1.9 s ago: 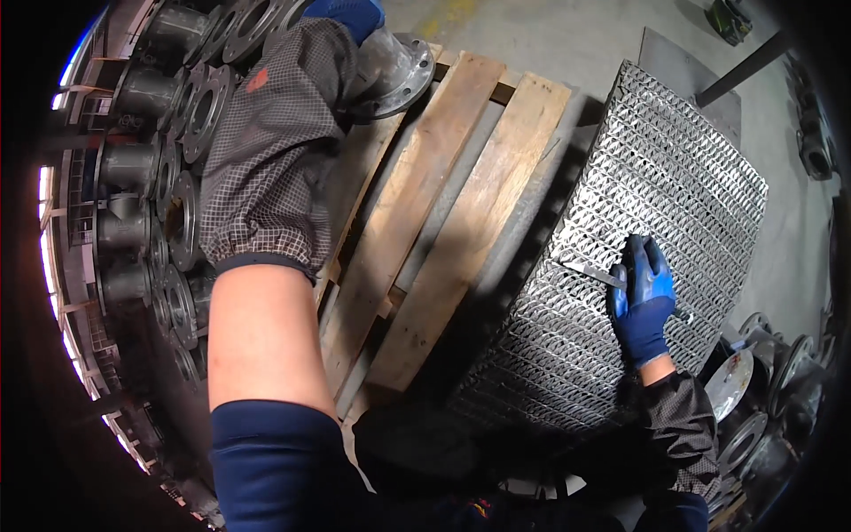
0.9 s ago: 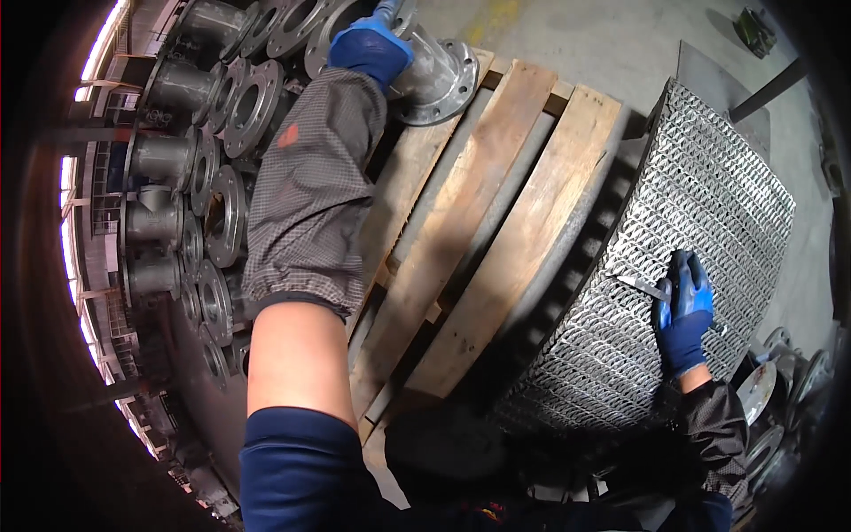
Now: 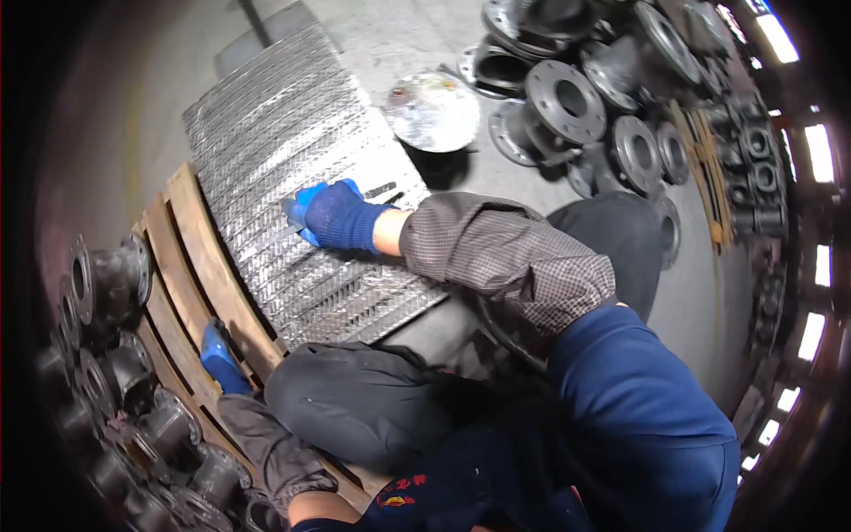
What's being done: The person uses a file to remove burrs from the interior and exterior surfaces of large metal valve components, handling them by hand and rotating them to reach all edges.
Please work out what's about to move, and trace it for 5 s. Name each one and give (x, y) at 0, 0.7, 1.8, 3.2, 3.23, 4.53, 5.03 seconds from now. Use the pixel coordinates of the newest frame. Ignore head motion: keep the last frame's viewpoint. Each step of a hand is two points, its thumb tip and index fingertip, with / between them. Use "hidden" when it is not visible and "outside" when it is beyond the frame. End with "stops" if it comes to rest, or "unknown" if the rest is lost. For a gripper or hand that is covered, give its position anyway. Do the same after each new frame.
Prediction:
gray flanged valve body with arrow marking: (551, 117) (551, 117) (553, 112) (544, 200) (535, 203) (401, 281) (337, 288)
flat metal file blade: (348, 199) (533, 258) (682, 153) hidden hidden (462, 135) (375, 132)
right hand: (321, 222)/(312, 209) (523, 230)/(489, 243) (692, 125)/(656, 114) (561, 175)/(544, 171) (559, 166)/(541, 169) (436, 162)/(434, 166) (333, 128)/(340, 140)

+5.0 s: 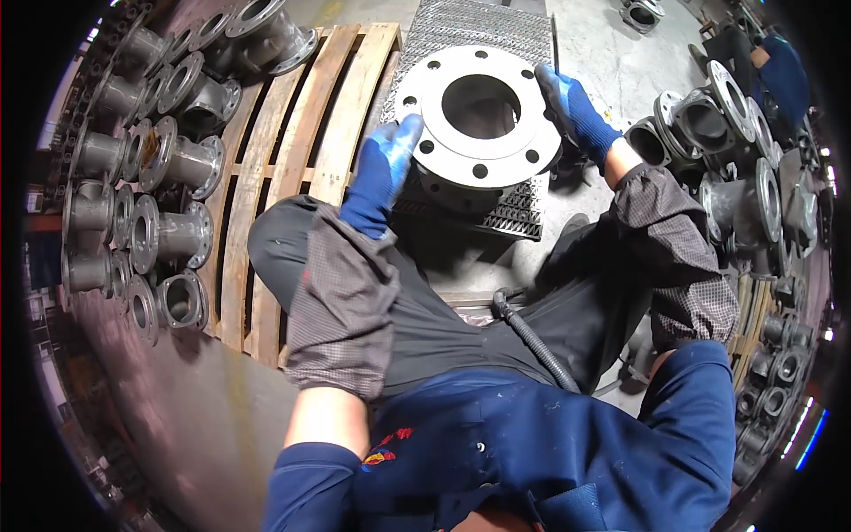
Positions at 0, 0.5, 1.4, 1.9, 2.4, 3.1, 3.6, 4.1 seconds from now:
gray flanged valve body with arrow marking: (477, 130) (483, 123) (546, 154) (514, 113) (497, 95) (521, 113) stops
flat metal file blade: (557, 88) (584, 108) (628, 127) (591, 84) (570, 73) (629, 136) (640, 197) (675, 205)
flexible-shaft grinder: (516, 322) (516, 322) (516, 322) (516, 322) (516, 322) (534, 318) (611, 307) (659, 285)
left hand: (417, 121)/(418, 131) (416, 79)/(425, 78) (528, 111)/(506, 110) (462, 18)/(482, 21) (431, 40)/(450, 49) (523, 307)/(532, 280) (619, 294)/(618, 263) (600, 272)/(630, 246)
right hand: (540, 62)/(531, 78) (568, 89)/(549, 88) (603, 143)/(602, 110) (564, 87)/(564, 81) (556, 55)/(545, 72) (622, 106)/(605, 113) (633, 188)/(603, 206) (647, 209)/(597, 208)

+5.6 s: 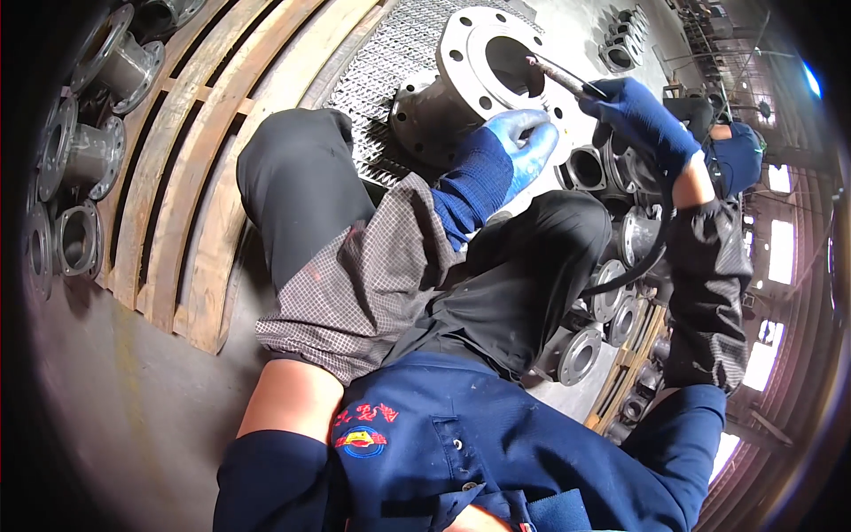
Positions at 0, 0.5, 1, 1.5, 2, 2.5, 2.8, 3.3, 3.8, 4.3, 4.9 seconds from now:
gray flanged valve body with arrow marking: (465, 96) (465, 93) (465, 95) (463, 94) (463, 95) (461, 97) (479, 93) (479, 93) (432, 81) (473, 129) (469, 144)
flat metal file blade: (596, 90) (581, 59) (581, 59) (578, 61) (580, 77) (585, 84) (581, 181) (541, 214) (562, 185) (567, 170) (595, 147)
flexible-shaft grinder: (605, 98) (607, 71) (609, 73) (607, 73) (611, 92) (609, 108) (557, 213) (552, 218) (546, 237) stops
left hand: (556, 135)/(555, 127) (549, 138)/(545, 128) (550, 137)/(545, 138) (549, 139)/(544, 141) (551, 155)/(541, 155) (545, 152)/(539, 155) (545, 203)/(566, 181) (516, 206)/(522, 202) (438, 12)/(437, 2) (506, 75)/(519, 52) (496, 69)/(495, 49)
right hand: (584, 101)/(581, 105) (586, 70)/(588, 76) (588, 69)/(592, 78) (587, 70)/(597, 81) (595, 84)/(600, 86) (598, 107)/(596, 106) (561, 187)/(521, 182) (528, 220)/(522, 222) (558, 165)/(537, 172) (556, 155)/(555, 131) (557, 149)/(570, 125)

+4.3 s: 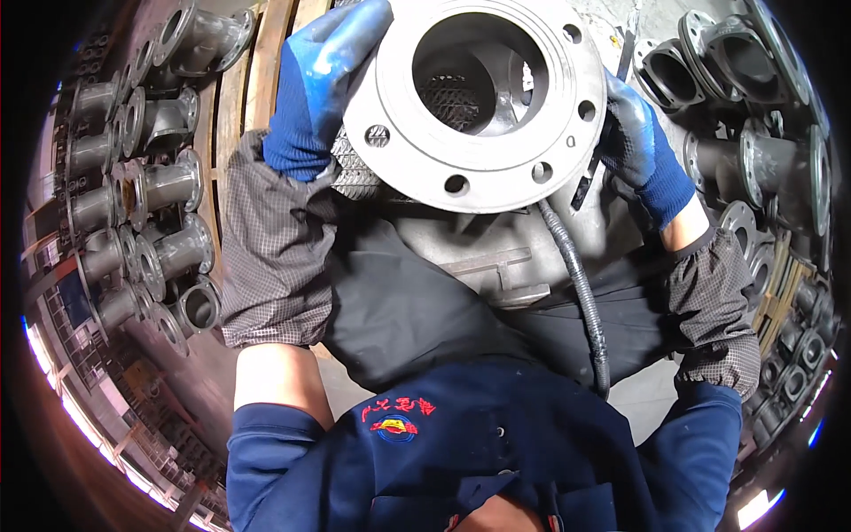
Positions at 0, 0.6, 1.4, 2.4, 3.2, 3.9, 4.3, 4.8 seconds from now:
gray flanged valve body with arrow marking: (475, 101) (471, 126) (366, 128) (375, 121) (391, 81) (368, 61) (352, 72) (356, 72)
flat metal file blade: (609, 120) (635, 71) (404, 78) (540, 210) (626, 216) (421, 118) (291, 141) (303, 155)
flexible-shaft grinder: (564, 246) (564, 246) (564, 246) (525, 258) (600, 247) (343, 248) (309, 193) (286, 220)
left hand: (412, 51)/(409, 8) (361, 76)/(364, 38) (341, 205)/(261, 135) (344, 189)/(253, 131) (351, 68)/(282, 45) (255, 64)/(258, 46) (255, 101)/(243, 65) (249, 97)/(232, 64)
right hand: (583, 103)/(569, 65) (579, 94)/(580, 51) (366, 102)/(357, 117) (514, 194)/(500, 195) (610, 193)/(577, 175) (349, 150)/(331, 131) (284, 185)/(307, 168) (267, 172)/(258, 198)

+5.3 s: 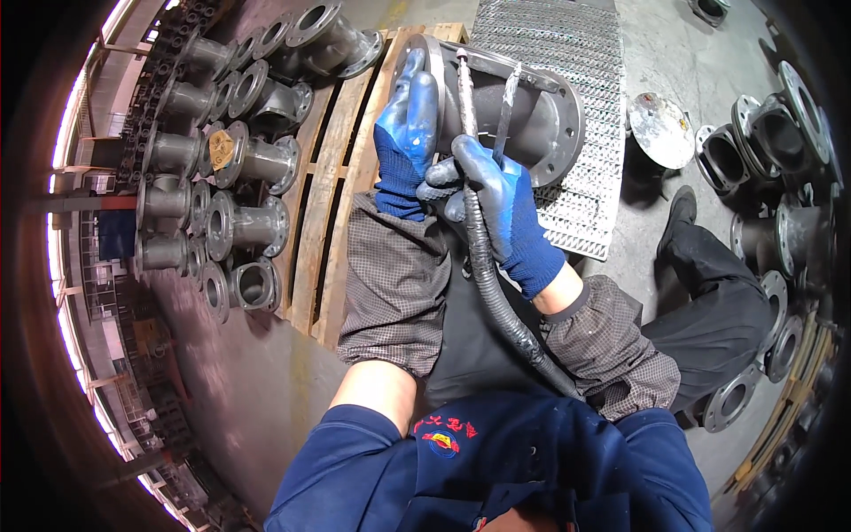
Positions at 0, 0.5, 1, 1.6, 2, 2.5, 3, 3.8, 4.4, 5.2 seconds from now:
gray flanged valve body with arrow marking: (495, 112) (494, 111) (492, 111) (473, 117) (450, 130) (456, 136) (490, 178) (498, 137) (481, 112) (483, 172)
flat metal file blade: (500, 149) (495, 157) (445, 143) (671, 220) (654, 209) (630, 204) (599, 199) (574, 204) (566, 170) (616, 213)
flexible-shaft grinder: (472, 180) (471, 182) (438, 178) (652, 251) (600, 328) stops
left hand: (422, 76)/(432, 62) (396, 79)/(430, 65) (398, 97)/(415, 67) (414, 123)/(392, 80) (387, 168)/(395, 151) (404, 169)/(377, 123) (395, 171)/(405, 145) (462, 111)/(429, 74) (405, 97)/(415, 67) (417, 126)/(410, 106)
right hand: (467, 138)/(442, 159) (460, 150)/(440, 175) (420, 160)/(417, 185) (654, 213)/(636, 223) (641, 210)/(641, 206) (565, 131)/(553, 133) (587, 175)/(576, 154) (576, 161)/(564, 157) (567, 128)/(551, 135) (564, 197)/(566, 197)

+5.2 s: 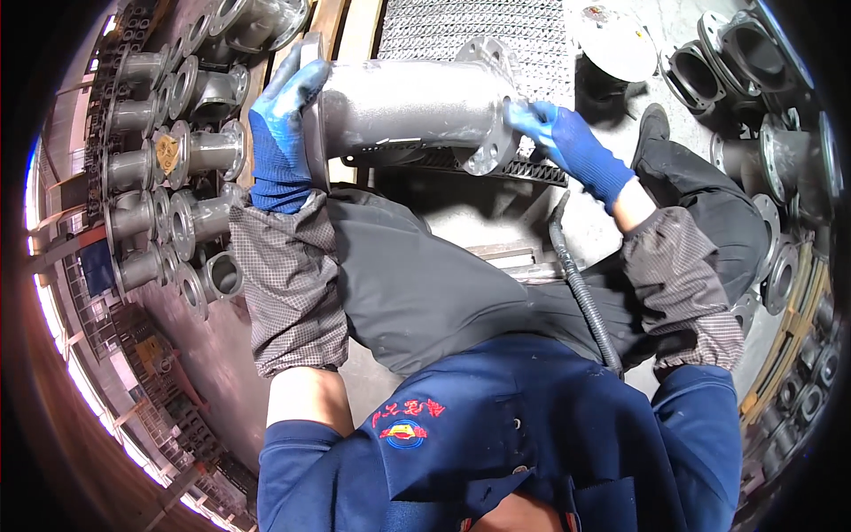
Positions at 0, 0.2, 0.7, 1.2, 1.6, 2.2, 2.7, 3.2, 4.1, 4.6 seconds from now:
gray flanged valve body with arrow marking: (410, 109) (424, 106) (434, 104) (437, 103) (431, 105) (428, 103) (424, 102) (427, 103) (429, 103) (425, 95)
flat metal file blade: (574, 133) (595, 146) (558, 142) (549, 100) (545, 109) (562, 96) (544, 109) stops
left hand: (318, 78)/(320, 60) (333, 73)/(334, 47) (319, 53)/(341, 41) (332, 58)/(338, 40) (317, 63)/(330, 40) (315, 65)/(328, 47) (311, 55)/(320, 41) (315, 47)/(328, 37) (326, 57)/(333, 47) (280, 34)/(312, 30)
right hand: (510, 121)/(516, 123) (575, 124)/(557, 113) (548, 148)/(543, 137) (554, 116)/(544, 108) (554, 124)/(542, 122) (573, 94)/(550, 110) (547, 120)/(539, 98) (545, 124)/(533, 110) (546, 121)/(534, 107) (543, 125)/(539, 104)

